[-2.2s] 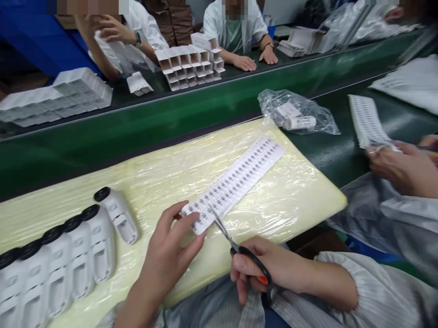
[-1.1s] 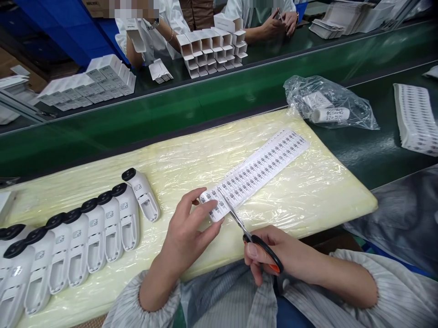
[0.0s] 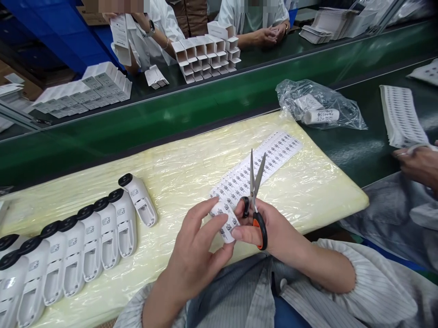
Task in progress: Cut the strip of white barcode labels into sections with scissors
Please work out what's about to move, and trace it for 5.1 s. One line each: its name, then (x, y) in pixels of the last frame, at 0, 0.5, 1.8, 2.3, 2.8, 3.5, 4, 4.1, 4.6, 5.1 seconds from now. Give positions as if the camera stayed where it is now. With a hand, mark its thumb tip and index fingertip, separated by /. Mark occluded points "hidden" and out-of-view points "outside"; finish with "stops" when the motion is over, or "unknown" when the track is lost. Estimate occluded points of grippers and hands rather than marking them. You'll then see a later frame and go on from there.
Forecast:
black and orange scissors: (253, 202) (290, 169) (298, 127) (290, 255) (255, 241) (252, 238) (246, 231) (246, 231) (258, 197) (257, 187)
white barcode label strip: (225, 221) (232, 214) (242, 177) (249, 176) (251, 175) (251, 175) (251, 176) (251, 176) (228, 221) (214, 228)
left hand: (223, 232)/(226, 217) (211, 246)/(188, 226) (215, 215)/(215, 198) (214, 212)/(215, 202) (216, 213)/(218, 204) (216, 214)/(218, 204) (218, 215)/(221, 205) (217, 215)/(220, 206) (224, 234)/(223, 215) (220, 234)/(207, 207)
right hand: (230, 242)/(239, 217) (270, 195)/(274, 187) (295, 141)/(300, 139) (298, 266)/(290, 291) (244, 252)/(255, 270) (241, 253)/(254, 265) (233, 244)/(250, 256) (233, 242)/(250, 254) (234, 232)/(246, 214) (232, 222)/(238, 205)

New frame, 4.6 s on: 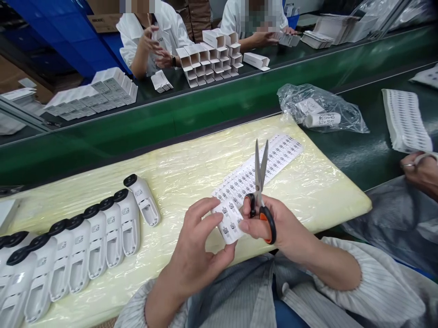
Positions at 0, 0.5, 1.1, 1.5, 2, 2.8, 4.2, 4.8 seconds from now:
black and orange scissors: (259, 199) (258, 189) (269, 185) (261, 193) (257, 188) (300, 169) (297, 129) (260, 262)
white barcode label strip: (229, 221) (215, 229) (217, 237) (229, 235) (225, 233) (245, 229) (235, 185) (240, 184)
left hand: (225, 235)/(224, 215) (221, 235)/(208, 207) (227, 240)/(176, 224) (225, 243)/(193, 239) (222, 241)/(197, 245) (203, 241)/(184, 221) (196, 225)/(201, 212) (199, 221)/(197, 209)
right hand: (235, 232)/(247, 215) (233, 222)/(238, 207) (252, 223)/(244, 199) (243, 231)/(236, 212) (240, 215)/(233, 203) (289, 218)/(268, 188) (287, 139)/(301, 125) (262, 270)/(266, 305)

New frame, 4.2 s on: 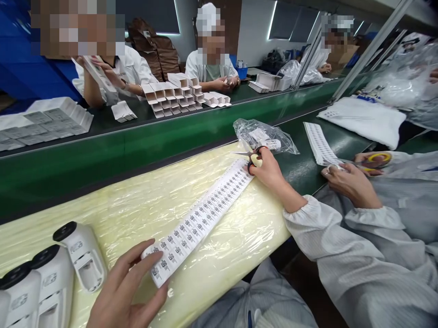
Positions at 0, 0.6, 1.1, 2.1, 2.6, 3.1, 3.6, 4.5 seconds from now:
black and orange scissors: (252, 157) (228, 303) (211, 281) (210, 285) (206, 288) (209, 284) (209, 280) (208, 273)
left hand: (157, 276)/(163, 257) (160, 271)/(157, 254) (159, 276)/(156, 262) (153, 274)/(151, 259) (160, 275)/(157, 262) stops
right hand: (245, 165)/(255, 154) (226, 315)/outside (202, 286)/(210, 325) (197, 302)/outside (194, 296)/outside (200, 288)/(211, 326) (200, 284)/(212, 318) (194, 293)/(213, 304)

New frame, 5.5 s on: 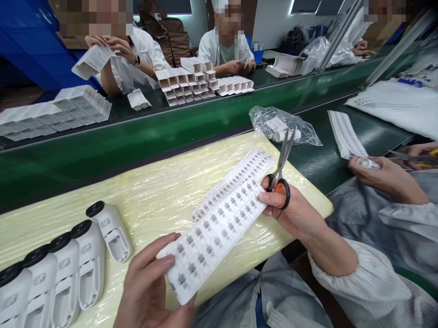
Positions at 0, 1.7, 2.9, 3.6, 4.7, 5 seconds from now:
black and orange scissors: (279, 175) hidden (234, 261) (234, 262) (228, 255) (224, 251)
white barcode label strip: (214, 237) (233, 191) (234, 190) (233, 191) (233, 191) (199, 224)
left hand: (182, 279)/(177, 261) (200, 229)/(201, 221) (204, 234)/(201, 226) (203, 234)/(201, 226) (204, 235)/(203, 226) (203, 238)/(200, 230)

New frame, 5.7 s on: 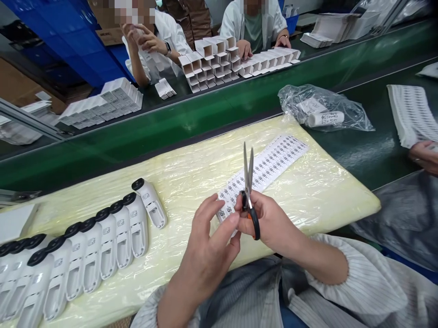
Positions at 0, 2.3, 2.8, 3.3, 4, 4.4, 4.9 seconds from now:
black and orange scissors: (248, 196) (348, 127) (302, 131) (296, 236) (250, 237) stops
white barcode label strip: (228, 211) (244, 199) (238, 182) (249, 178) (244, 178) (249, 179) (250, 179)
right hand: (224, 228)/(238, 210) (309, 152)/(316, 137) (290, 145)/(299, 132) (305, 240)/(289, 257) (240, 248)/(252, 271) (239, 250)/(253, 270) (239, 249)/(253, 265)

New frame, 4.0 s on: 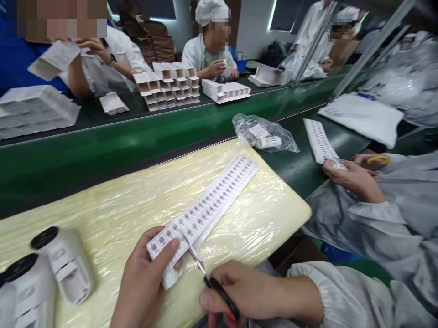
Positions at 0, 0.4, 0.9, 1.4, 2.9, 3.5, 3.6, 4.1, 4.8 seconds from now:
black and orange scissors: (209, 282) (209, 285) (209, 285) (210, 280) (278, 190) (270, 154) (264, 155) (259, 154) (237, 301)
white barcode label strip: (204, 208) (207, 209) (208, 209) (172, 257) (212, 280) (204, 219) (207, 207) (207, 209) (213, 209)
left hand: (186, 238)/(167, 231) (183, 242)/(169, 237) (183, 245)/(169, 237) (187, 247)/(172, 242) outside/(173, 305) (174, 247)/(166, 230) (184, 243)/(174, 227) (186, 239)/(177, 234) (191, 241)/(178, 246)
right hand: (193, 307)/outside (195, 307)/(216, 325) (194, 306)/(216, 317) (191, 307)/(217, 308) (255, 222)/(263, 212) (256, 167)/(263, 163) (253, 165)/(259, 163) (258, 164)/(259, 163) (231, 322)/outside

